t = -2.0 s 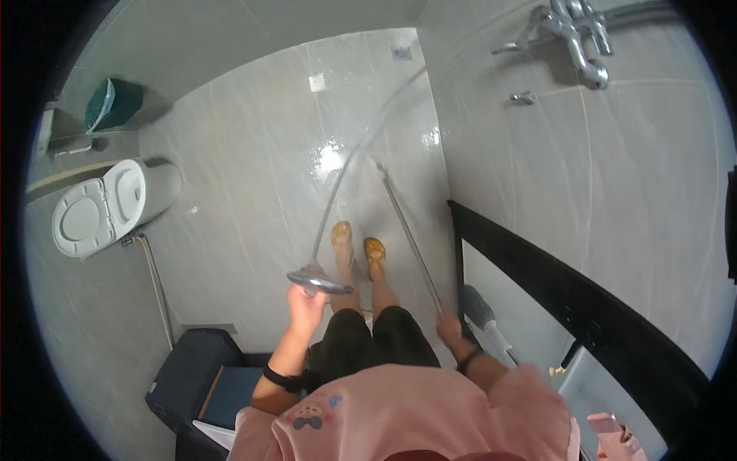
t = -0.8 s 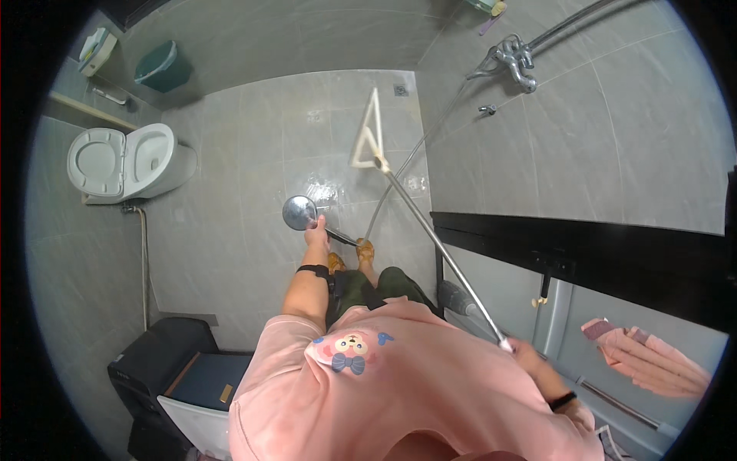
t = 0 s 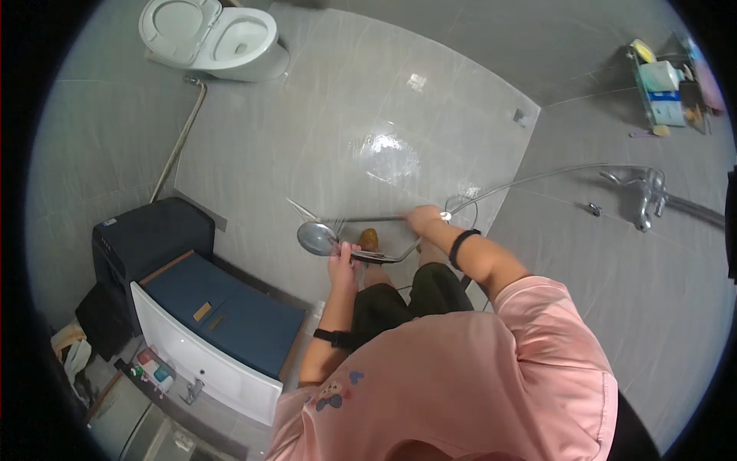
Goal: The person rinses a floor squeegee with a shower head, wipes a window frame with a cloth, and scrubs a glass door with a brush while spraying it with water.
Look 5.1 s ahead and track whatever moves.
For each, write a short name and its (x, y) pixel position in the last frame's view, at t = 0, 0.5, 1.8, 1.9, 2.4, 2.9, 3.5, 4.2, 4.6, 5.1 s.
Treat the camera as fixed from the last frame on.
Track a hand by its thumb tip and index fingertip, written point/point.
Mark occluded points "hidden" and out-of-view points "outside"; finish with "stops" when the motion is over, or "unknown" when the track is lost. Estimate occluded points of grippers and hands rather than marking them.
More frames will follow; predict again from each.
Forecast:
chrome shower head: (321, 240) (326, 231) (296, 148) (303, 143) (329, 133) (321, 104) (282, 83) (281, 32) (287, 14) outside
long-handled floor squeegee: (363, 219) (493, 193) (496, 135) (517, 127) (367, 119) (459, 117) (414, 78) (479, 95) (422, 49) (439, 45)
left hand: (348, 239)/(349, 242) (352, 231)/(352, 231) (325, 149)/(327, 152) (331, 144)/(332, 148) (362, 141)/(358, 145) (359, 105)/(355, 110) (310, 79)/(305, 80) (301, 37)/(300, 36) (310, 19)/(308, 22) (349, 8)/(345, 9)
right hand: (411, 216)/(408, 211) (556, 215)/(542, 205) (557, 161)/(549, 154) (571, 155)/(563, 148) (421, 134)/(421, 135) (523, 139)/(516, 132) (474, 95)/(466, 92) (535, 126)/(538, 129) (474, 84)/(469, 82) (476, 78)/(468, 70)

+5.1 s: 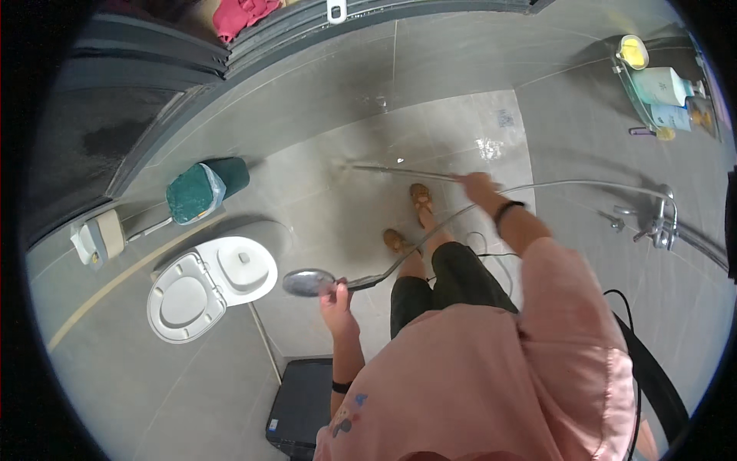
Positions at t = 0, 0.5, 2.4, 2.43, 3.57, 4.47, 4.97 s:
chrome shower head: (313, 282) (349, 217) (466, 185) (468, 186) (443, 134) (476, 233) (466, 245)
long-handled floor squeegee: (403, 172) (540, 155) (541, 311) (539, 307) (516, 320) (577, 259) (577, 236)
left hand: (339, 288)/(334, 286) (371, 235)/(364, 233) (454, 210)/(446, 198) (454, 210)/(446, 198) (449, 161)/(446, 148) (470, 250)/(471, 239) (457, 259)/(463, 241)
right hand: (460, 186)/(447, 177) (582, 183)/(581, 181) (531, 400)/(528, 386) (532, 395)/(524, 383) (522, 376)/(521, 368) (612, 249)/(604, 240) (648, 261)/(647, 250)

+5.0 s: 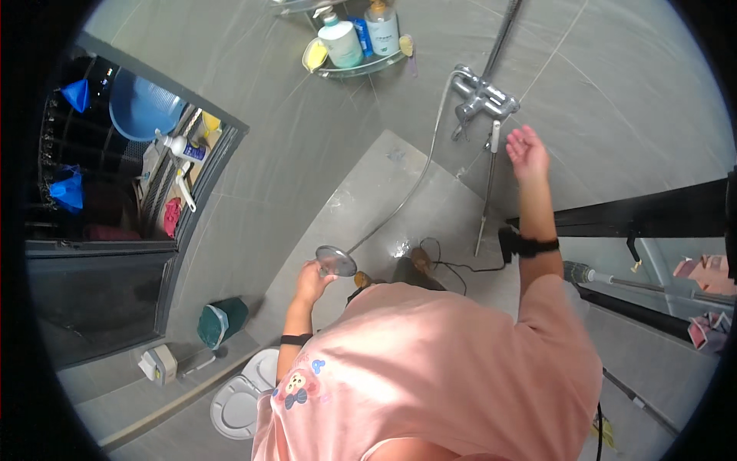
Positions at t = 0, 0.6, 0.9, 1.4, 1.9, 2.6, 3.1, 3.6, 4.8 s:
chrome shower head: (335, 262) (323, 265) (292, 247) (273, 239) (268, 244) (259, 243) (256, 238) (254, 231) (288, 225)
small white hand squeegee: (185, 188) (185, 188) (185, 188) (185, 174) (161, 197) (160, 217) stops
red cloth: (173, 216) (173, 216) (173, 216) (173, 216) (173, 216) (179, 210) (207, 186) (230, 142) (216, 151)
left hand: (335, 274)/(330, 260) (321, 276)/(319, 266) (299, 264)/(294, 259) (278, 249)/(274, 249) (272, 252)/(269, 249) (259, 253)/(257, 247) (256, 249)/(253, 244) (256, 246)/(252, 242) (283, 241)/(280, 231)
right hand: (528, 133)/(522, 127) (169, 460)/(142, 444) (167, 427)/(152, 419) (184, 191)/(183, 188) (164, 191)/(158, 184) (183, 198)/(180, 195) (217, 193)/(217, 190) (236, 135)/(236, 132) (196, 131)/(200, 129)

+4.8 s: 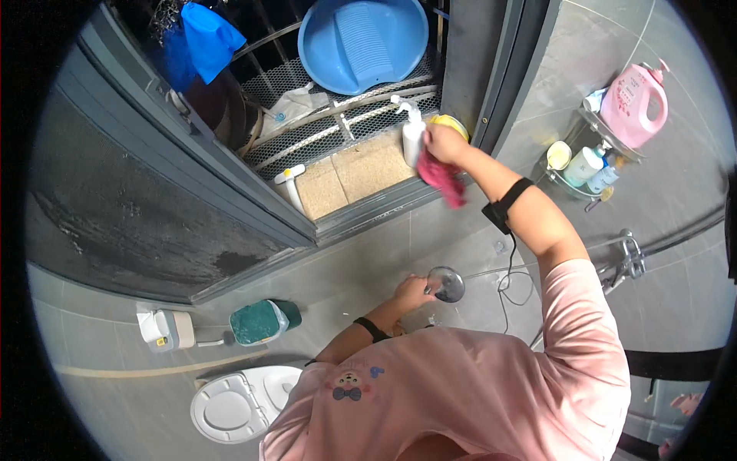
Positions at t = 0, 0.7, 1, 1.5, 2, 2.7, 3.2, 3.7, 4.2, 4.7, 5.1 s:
chrome shower head: (444, 285) (458, 281) (491, 304) (555, 314) (573, 303) (550, 285) (510, 271) (482, 274) (471, 317) (472, 355) (463, 390)
long-handled floor squeegee: (539, 335) (539, 335) (539, 335) (614, 289) (594, 351) (558, 395) (508, 309) (557, 328) (601, 371) (591, 365) (486, 374)
red cloth: (441, 176) (386, 173) stops
left hand: (431, 297)/(430, 285) (451, 297)/(448, 290) (485, 313)/(488, 302) (548, 318)/(556, 307) (565, 314)/(567, 303) (544, 298)/(540, 296) (507, 287)/(503, 283) (487, 281)/(483, 281) (481, 319)/(476, 322) (480, 358)/(479, 359) (474, 394)/(472, 390)
right hand: (425, 137)/(426, 137) (526, 327)/(522, 320) (574, 323)/(571, 320) (603, 285)/(595, 282) (584, 367)/(581, 364) (544, 399)/(541, 401) (483, 313)/(487, 314) (561, 380)/(560, 382) (634, 383)/(636, 380) (623, 358)/(624, 354) (515, 351)/(511, 348)

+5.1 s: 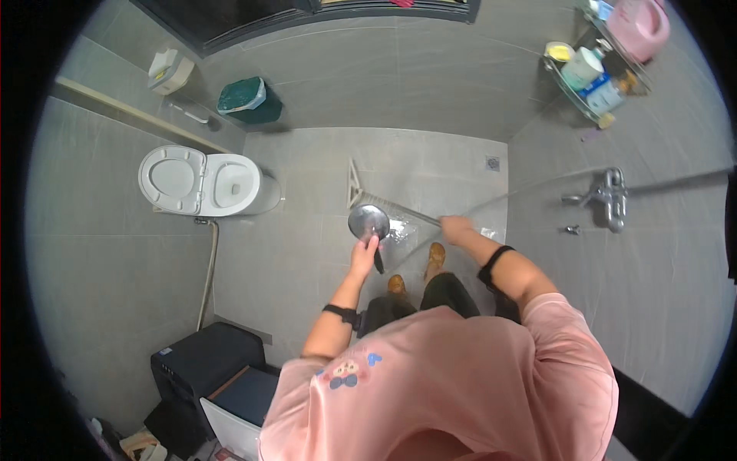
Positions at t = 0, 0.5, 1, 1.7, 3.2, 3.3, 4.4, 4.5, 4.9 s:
chrome shower head: (368, 225) (356, 231) (370, 178) (338, 154) (466, 252) (456, 284) (473, 435) (474, 443) (484, 449)
long-handled floor squeegee: (397, 207) (370, 210) (494, 163) (376, 154) (337, 326) (320, 331) (403, 394) (419, 402) (402, 435)
left hand: (377, 235)/(379, 235) (365, 235)/(369, 233) (378, 185)/(380, 181) (339, 162)/(344, 164) (462, 240)/(469, 234) (456, 270)/(465, 264) (470, 430)/(480, 428) (471, 437)/(480, 435) (477, 446)/(485, 441)
right hand: (446, 227)/(444, 223) (408, 210)/(407, 210) (534, 167)/(541, 169) (407, 168)/(411, 169) (245, 319)/(238, 325) (255, 299)/(252, 304) (427, 377)/(425, 374) (438, 392)/(439, 387) (400, 420)/(394, 421)

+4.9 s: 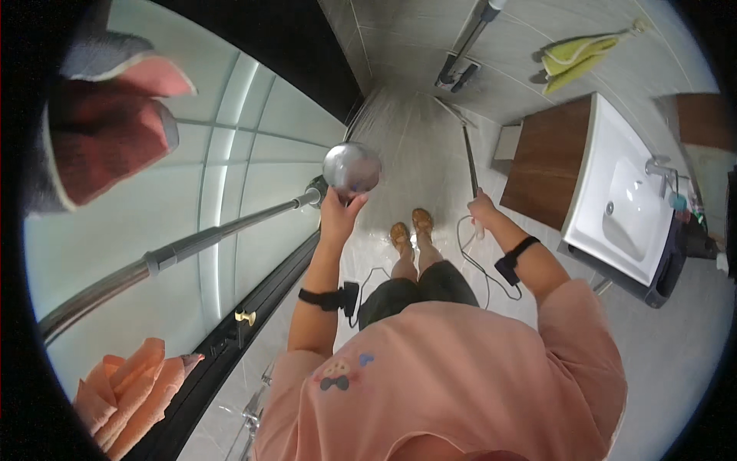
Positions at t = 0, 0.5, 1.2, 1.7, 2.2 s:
chrome shower head: (351, 169) (352, 230) (341, 303) (343, 348) (365, 369)
long-handled floor squeegee: (471, 161) (430, 169) (394, 208) (395, 291) (418, 266)
left hand: (364, 197)/(349, 196) (362, 247)/(349, 241) (350, 316)/(337, 308) (350, 360)/(340, 353) (376, 378)/(366, 373)
right hand: (466, 209)/(473, 193) (461, 213)/(459, 191) (405, 271)/(413, 243) (419, 322)/(419, 307) (420, 318)/(414, 305)

